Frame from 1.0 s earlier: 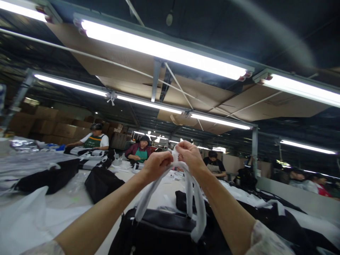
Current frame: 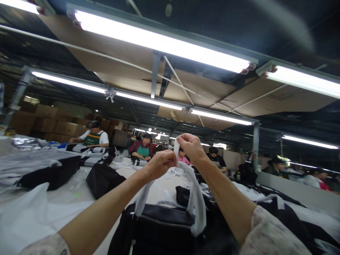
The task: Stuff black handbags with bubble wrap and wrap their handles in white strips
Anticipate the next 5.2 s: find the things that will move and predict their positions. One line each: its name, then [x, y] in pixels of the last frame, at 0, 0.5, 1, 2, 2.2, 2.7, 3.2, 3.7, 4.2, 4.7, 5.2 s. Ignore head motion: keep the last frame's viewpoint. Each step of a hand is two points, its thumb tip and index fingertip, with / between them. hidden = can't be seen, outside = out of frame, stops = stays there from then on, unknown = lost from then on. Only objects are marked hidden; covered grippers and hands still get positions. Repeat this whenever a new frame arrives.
black handbag with white-wrapped handles: [159, 230] [158, 248] [159, 254] [181, 254] outside [175, 246] [168, 240] [157, 231] [149, 234] [148, 230] [147, 230]
left hand: [175, 164]/[175, 167] [164, 162]/[175, 157] [168, 151]/[172, 138] outside/[231, 252] outside outside outside [203, 249]/outside [201, 251]/outside [200, 250]/outside [200, 253]/outside
right hand: [176, 136]/[178, 141] [178, 148]/[181, 150] [209, 251]/[201, 201] outside outside outside outside outside outside outside outside

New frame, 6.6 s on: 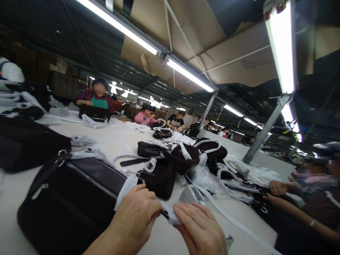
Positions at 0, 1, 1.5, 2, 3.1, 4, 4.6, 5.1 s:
short white wrapping strip: [173, 215] [152, 202] [150, 198] [166, 197] [166, 184] [165, 184] [148, 186] [149, 186]
left hand: [157, 208]/[160, 219] [134, 209]/[153, 185] [142, 198]/[150, 201] [141, 192]/[149, 197] [142, 196]/[152, 184] [145, 188]/[146, 191] [140, 190]/[146, 185] [142, 190]/[149, 189]
right hand: [179, 221]/[173, 211] [154, 202]/[147, 185] [156, 192]/[151, 179] [149, 209]/[152, 197] [150, 189]/[152, 185] [150, 198]/[141, 192] [152, 185]/[146, 188] [150, 186]/[150, 193]

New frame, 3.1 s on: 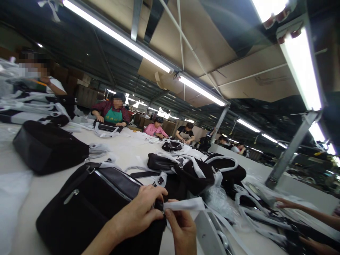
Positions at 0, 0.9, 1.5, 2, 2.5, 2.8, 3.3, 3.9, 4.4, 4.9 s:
black handbag with white-wrapped handles: [98, 212] [99, 214] [98, 218] [97, 218] [96, 217] [96, 218] [95, 217] [94, 218] [102, 217] [108, 216]
short white wrapping strip: [184, 205] [183, 205] [164, 205] [165, 205] [167, 206] [167, 207] [168, 206] [168, 201] [180, 198] [181, 198]
left hand: [158, 215]/[168, 203] [162, 207]/[162, 210] [157, 209]/[162, 203] [158, 209]/[165, 209] [159, 208]/[163, 208] [158, 208]/[163, 208] [160, 204]/[162, 210] [159, 207]/[162, 208] [159, 202]/[161, 206] [161, 202]/[162, 206]
right hand: [168, 209]/[168, 204] [169, 220]/[159, 212] [168, 204]/[162, 207] [166, 205]/[166, 214] [166, 203]/[164, 208] [169, 205]/[165, 208] [171, 208]/[162, 207] [167, 202]/[167, 206] [214, 187]/[212, 190] [234, 246]/outside

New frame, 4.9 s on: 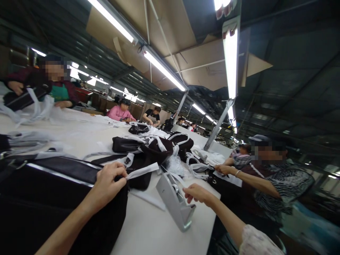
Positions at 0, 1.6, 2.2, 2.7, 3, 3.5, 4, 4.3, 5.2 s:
black handbag with white-wrapped handles: [56, 211] [21, 227] [23, 219] [26, 217] [25, 216] stops
short white wrapping strip: [143, 171] [139, 171] [138, 167] [139, 167] [138, 166] [138, 166] [137, 165] [136, 166] [139, 167]
left hand: [125, 178]/[126, 182] [118, 181]/[123, 182] [120, 180]/[123, 182] [119, 180]/[123, 182] [119, 181]/[122, 183] [119, 181]/[123, 183] [120, 178]/[119, 184] [120, 177]/[118, 184] [120, 179]/[120, 178]
right hand: [181, 191]/[186, 198] [156, 213]/[159, 221] [123, 182]/[122, 188] [126, 183]/[127, 175] [126, 178]/[130, 173] [125, 176]/[131, 175] [128, 178]/[135, 177] [126, 177]/[135, 169] [125, 177]/[123, 179]

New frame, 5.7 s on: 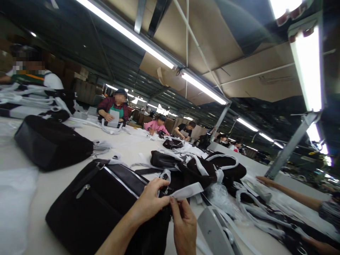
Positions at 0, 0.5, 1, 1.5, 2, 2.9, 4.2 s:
short white wrapping strip: [186, 191] [181, 191] [187, 189] [189, 190] [190, 192] [190, 188] [195, 200]
left hand: [167, 199]/[171, 187] [166, 200]/[165, 197] [170, 199]/[170, 195] [160, 195]/[171, 194] [163, 196]/[168, 197] [173, 202]/[177, 209] [173, 198]/[174, 206]
right hand: [172, 199]/[169, 201] [172, 199]/[169, 200] [173, 197]/[169, 194] [176, 199]/[170, 197] [176, 199]/[171, 195] [178, 198]/[172, 201] [177, 201]/[175, 197]

